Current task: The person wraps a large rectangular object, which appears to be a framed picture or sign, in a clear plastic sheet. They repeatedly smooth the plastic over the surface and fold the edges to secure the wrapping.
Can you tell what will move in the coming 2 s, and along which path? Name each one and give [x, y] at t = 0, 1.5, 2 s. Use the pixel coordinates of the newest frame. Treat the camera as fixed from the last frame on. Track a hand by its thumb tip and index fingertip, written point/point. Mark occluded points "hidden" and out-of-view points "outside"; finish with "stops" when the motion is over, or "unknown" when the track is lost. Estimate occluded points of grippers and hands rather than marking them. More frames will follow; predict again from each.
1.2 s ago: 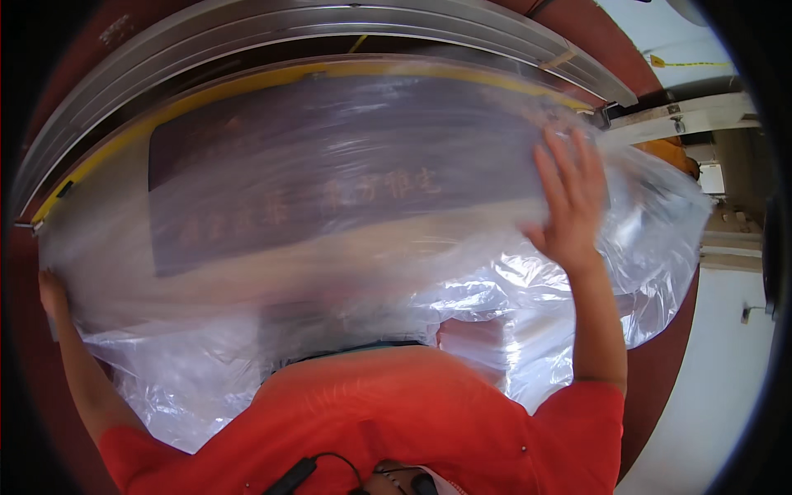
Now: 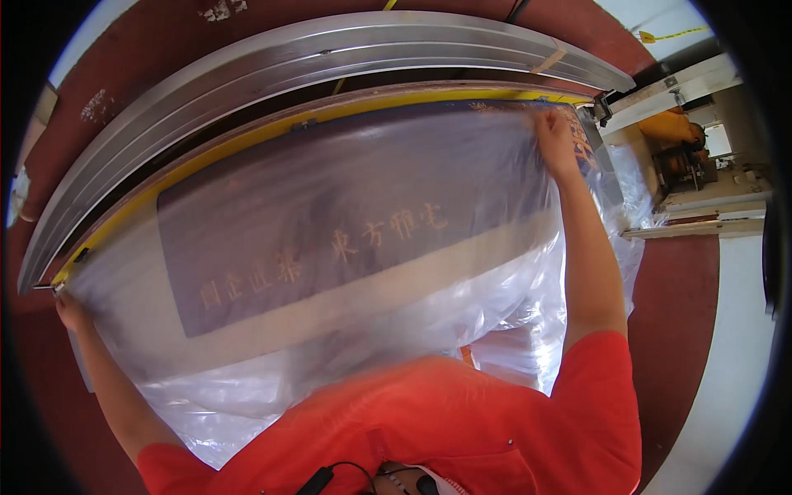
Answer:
clear plastic sheet: [353, 266] [355, 271] [395, 289]
left hand: [57, 306]/[55, 308] [101, 240]/[102, 233] [182, 232]/[178, 238]
right hand: [527, 108]/[528, 116] [452, 118]/[447, 120] [419, 189]/[429, 178]

